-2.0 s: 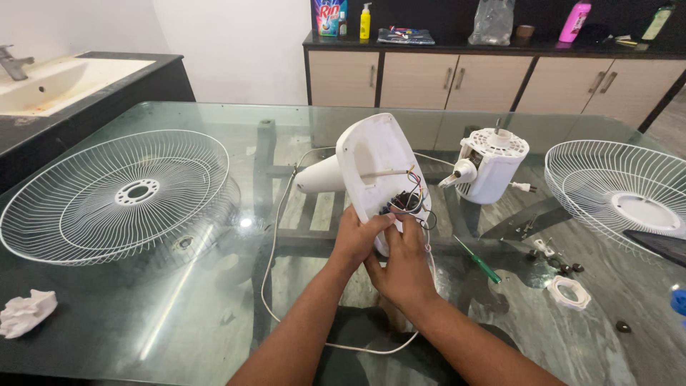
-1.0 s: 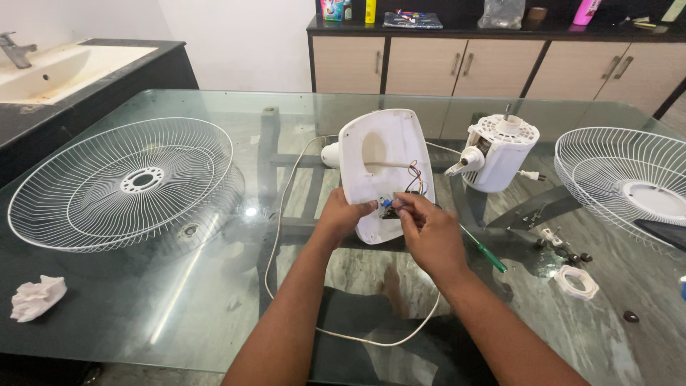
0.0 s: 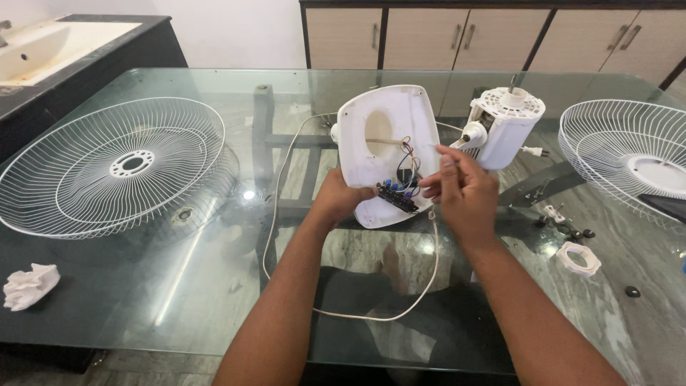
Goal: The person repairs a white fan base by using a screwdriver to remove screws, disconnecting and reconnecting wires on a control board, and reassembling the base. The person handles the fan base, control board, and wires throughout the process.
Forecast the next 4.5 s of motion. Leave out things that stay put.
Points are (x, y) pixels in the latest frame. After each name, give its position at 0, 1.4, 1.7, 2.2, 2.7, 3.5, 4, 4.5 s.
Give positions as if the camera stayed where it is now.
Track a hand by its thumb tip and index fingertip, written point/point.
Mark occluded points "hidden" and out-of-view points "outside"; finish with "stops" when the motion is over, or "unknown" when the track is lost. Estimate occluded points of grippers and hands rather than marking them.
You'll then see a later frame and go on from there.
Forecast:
small black capacitor: (406, 177) (395, 175) stops
right hand: (443, 159)/(435, 149) (421, 193)/(418, 186) (421, 188)/(417, 183) (422, 185)/(420, 182) (422, 181)/(425, 180) (422, 187)/(425, 187) stops

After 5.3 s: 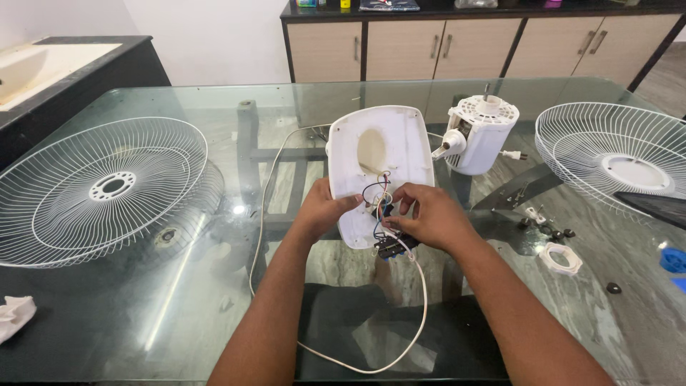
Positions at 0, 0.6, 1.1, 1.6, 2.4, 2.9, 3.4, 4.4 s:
small black capacitor: (387, 207) (399, 198) (400, 177) (399, 176) (408, 172) (410, 183) (417, 176) (415, 187)
left hand: (357, 201)/(361, 190) (358, 202)/(361, 190) (362, 204)/(365, 193) (366, 204)/(369, 193) (370, 208)/(371, 193) (363, 182)/(347, 154) (352, 168)/(352, 173) (364, 170)/(362, 173)
right hand: (387, 224)/(396, 203) (392, 216)/(396, 190) (395, 193)/(404, 172) (396, 187)/(405, 170) (403, 180)/(406, 164) (392, 189)/(418, 186) (412, 187)/(412, 166) (412, 199)/(413, 177)

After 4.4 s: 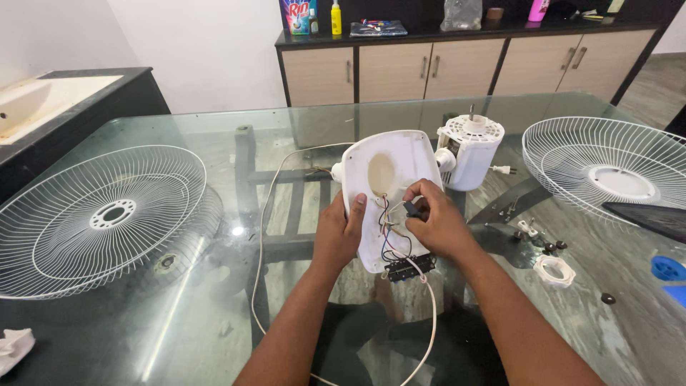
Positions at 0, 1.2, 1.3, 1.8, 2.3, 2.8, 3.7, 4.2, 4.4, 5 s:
white plastic fan base: (390, 198) (388, 200) (387, 202) (393, 207) (388, 205) (381, 206) stops
small black capacitor: (413, 209) (402, 203) (401, 203) (399, 200) (399, 199) (395, 206) (388, 211) stops
left hand: (362, 195)/(360, 198) (357, 197)/(358, 201) (358, 198)/(359, 202) (358, 196)/(343, 178) (392, 220)/(389, 183) (391, 222)/(385, 191) stops
right hand: (410, 221)/(410, 199) (403, 224)/(403, 184) (400, 221)/(400, 181) (400, 217)/(401, 176) (403, 216)/(407, 181) (404, 219)/(402, 187) (524, 164)/(523, 159) (543, 190)/(544, 185) (546, 188)/(550, 183) (502, 218)/(505, 214)

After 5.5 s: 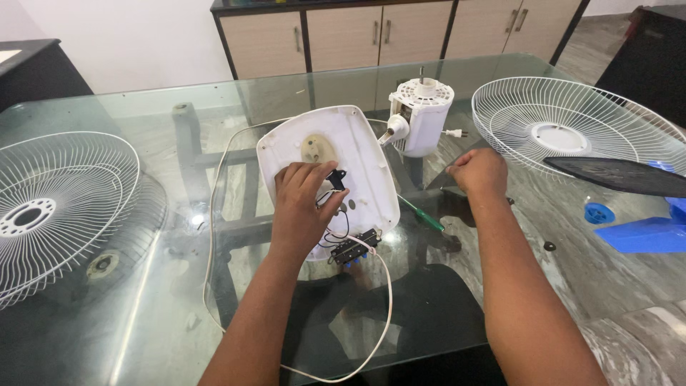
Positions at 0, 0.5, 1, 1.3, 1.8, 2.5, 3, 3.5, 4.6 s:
right hand: (452, 170)/(459, 169) (426, 134)/(430, 131) (352, 177)/(345, 166) (350, 180)/(345, 170) (350, 179)/(351, 171) (353, 181)/(364, 170) (351, 184)/(390, 121) (348, 185)/(374, 137) (350, 181)/(365, 154)

